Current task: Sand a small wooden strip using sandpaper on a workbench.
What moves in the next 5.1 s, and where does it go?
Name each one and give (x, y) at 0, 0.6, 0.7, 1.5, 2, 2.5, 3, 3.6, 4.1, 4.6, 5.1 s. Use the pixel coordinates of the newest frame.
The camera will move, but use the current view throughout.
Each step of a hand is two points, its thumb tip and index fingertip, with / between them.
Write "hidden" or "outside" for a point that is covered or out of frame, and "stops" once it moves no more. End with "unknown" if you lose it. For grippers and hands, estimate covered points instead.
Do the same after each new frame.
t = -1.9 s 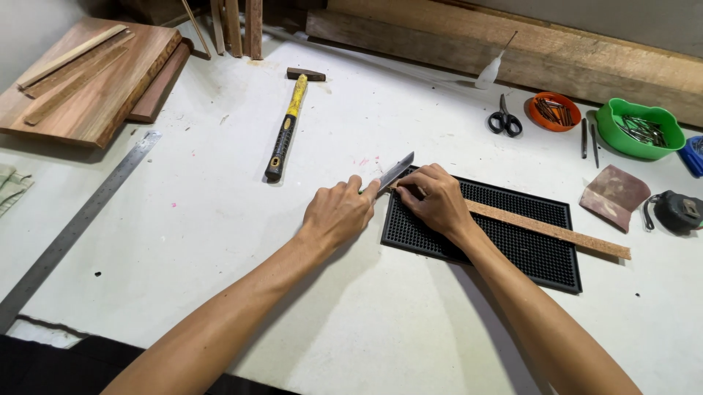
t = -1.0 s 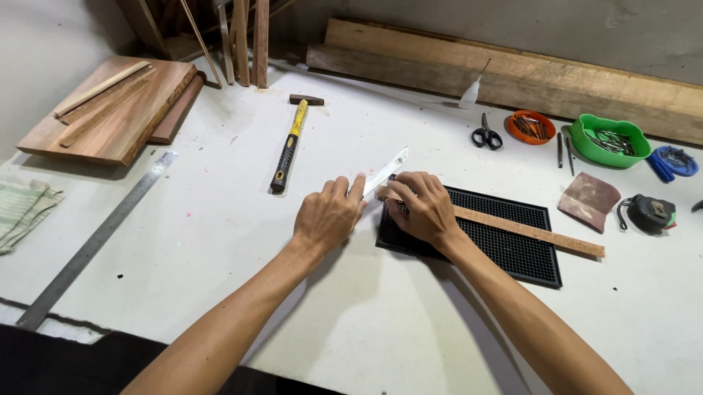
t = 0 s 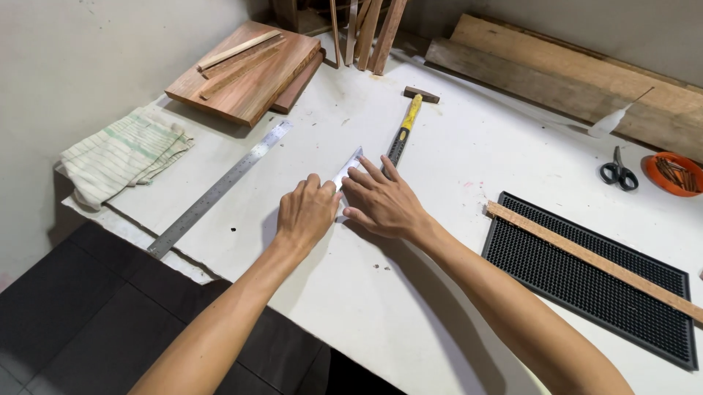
knife with black and green handle: (327, 194) (331, 198) (332, 211) stops
long thin wooden strip: (596, 261) (596, 261) (596, 261) (596, 261) (601, 259) (603, 259) (597, 260) (589, 266) (582, 275) stops
left hand: (338, 198)/(328, 193) (330, 192)/(326, 178) (336, 198)/(335, 178) (555, 265)/(549, 254) (563, 236)/(556, 238) (567, 239)/(562, 240) (572, 239)/(562, 246) (580, 266)/(561, 258) (702, 321)/outside outside outside
right hand: (345, 211)/(345, 179) (358, 218)/(359, 179) (380, 225)/(377, 188) (611, 293)/(618, 255) (635, 278)/(633, 263) (645, 280)/(656, 279) (656, 287)/(650, 288) (638, 304)/(639, 294) outside outside outside

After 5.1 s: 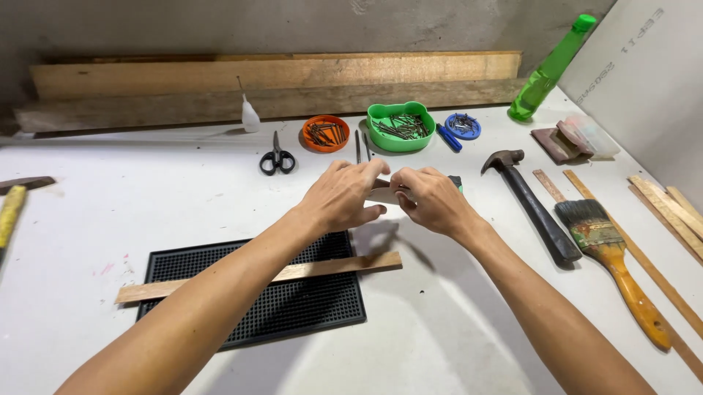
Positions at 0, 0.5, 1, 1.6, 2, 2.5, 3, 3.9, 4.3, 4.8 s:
worn reddish sandpaper piece: (386, 193) (326, 218) (235, 282) (190, 292) (177, 298) (284, 283) (155, 312) (114, 334) (210, 294) (129, 326)
left hand: (382, 213)/(384, 174) (296, 233)/(310, 229) (198, 311)/(212, 291) (143, 325)/(160, 305) (130, 334)/(149, 311) (249, 308)/(268, 290) (110, 354)/(129, 334) (52, 383)/(58, 379) (169, 330)/(172, 326) (69, 373)/(77, 365)
right hand: (401, 200)/(398, 188) (323, 232)/(324, 218) (245, 304)/(233, 299) (209, 306)/(186, 306) (192, 316)/(172, 314) (307, 306)/(280, 299) (178, 329)/(154, 327) (124, 349)/(102, 354) (227, 315)/(194, 315) (137, 342)/(113, 350)

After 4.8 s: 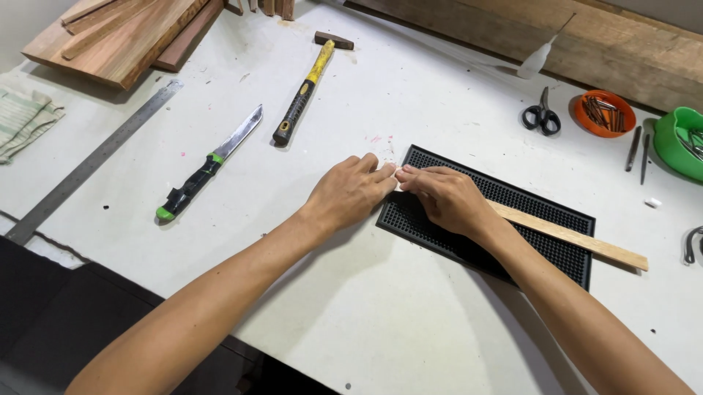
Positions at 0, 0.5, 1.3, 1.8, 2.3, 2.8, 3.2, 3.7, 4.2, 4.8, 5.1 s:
worn reddish sandpaper piece: (398, 178) (492, 199) (528, 216) (638, 254) (551, 214) (459, 181) (569, 223) (574, 227) (467, 179) (464, 194) (437, 191)
left hand: (380, 185)/(381, 183) (469, 202)/(470, 200) (497, 217)/(522, 215) (605, 249)/(630, 248) (526, 217)/(547, 212) (438, 187)/(453, 177) (547, 225)/(565, 219) (548, 229)/(569, 222) (445, 186)/(461, 175) (442, 198)/(453, 193) (414, 198)/(428, 189)
right hand: (418, 192)/(405, 187) (513, 220)/(493, 192) (542, 237)/(535, 220) (643, 276)/(644, 260) (564, 234)/(558, 212) (475, 197)/(465, 178) (586, 245)/(574, 230) (584, 248)/(580, 235) (482, 195)/(470, 178) (489, 211)/(468, 194) (464, 205)/(448, 199)

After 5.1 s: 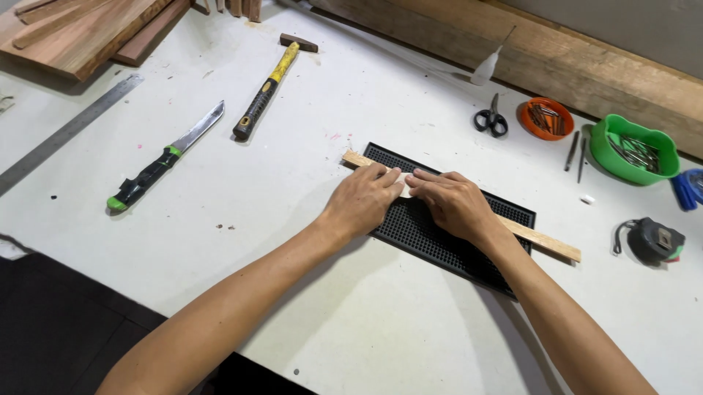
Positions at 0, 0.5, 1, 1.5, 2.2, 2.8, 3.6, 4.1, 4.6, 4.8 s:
worn reddish sandpaper piece: (404, 185) (387, 181) (380, 182) (385, 182) (410, 181) (393, 166) (699, 377) outside outside (702, 293)
left hand: (382, 191)/(395, 183) (370, 190)/(378, 184) (362, 190)/(373, 182) (368, 190)/(376, 188) (392, 191)/(400, 184) (379, 173)/(381, 162) (652, 340)/(656, 336) (681, 291)/(687, 283) (654, 280)/(658, 278) (657, 294)/(653, 283)
right hand: (430, 199)/(414, 193) (408, 191)/(394, 186) (405, 195)/(385, 182) (403, 195)/(393, 191) (427, 195)/(416, 190) (408, 176)/(402, 170) (677, 392)/outside (701, 323)/outside (687, 312)/(690, 302) (691, 309)/(693, 301)

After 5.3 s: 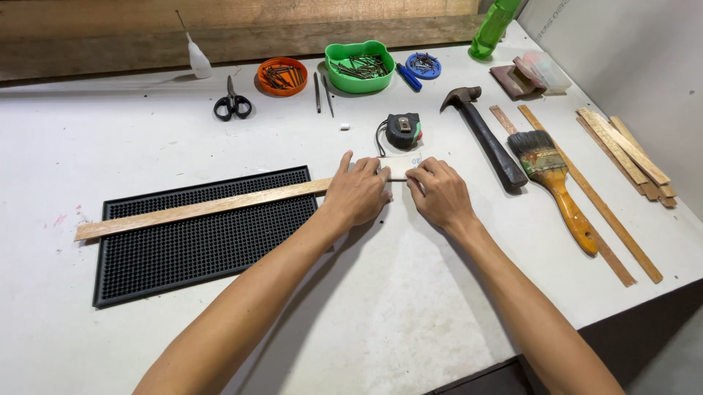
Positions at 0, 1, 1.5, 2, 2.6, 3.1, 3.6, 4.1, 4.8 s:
long thin wooden strip: (235, 202) (224, 197) (214, 182) (300, 171) (494, 212) (502, 206) (488, 209) (489, 206) (483, 211)
left hand: (389, 195)/(385, 172) (157, 220)/(149, 210) (143, 207)/(135, 199) (232, 188)/(229, 178) (454, 210)/(463, 189) (483, 174)/(492, 174) (471, 181)/(478, 174) (478, 209)/(457, 186) (459, 225)/(439, 218)
right hand: (410, 182)/(409, 177) (218, 210)/(212, 191) (202, 199)/(203, 183) (290, 193)/(288, 174) (509, 236)/(515, 217) (512, 227)/(518, 208) (495, 221)/(498, 207) (491, 214)/(492, 216) (492, 225)/(503, 227)

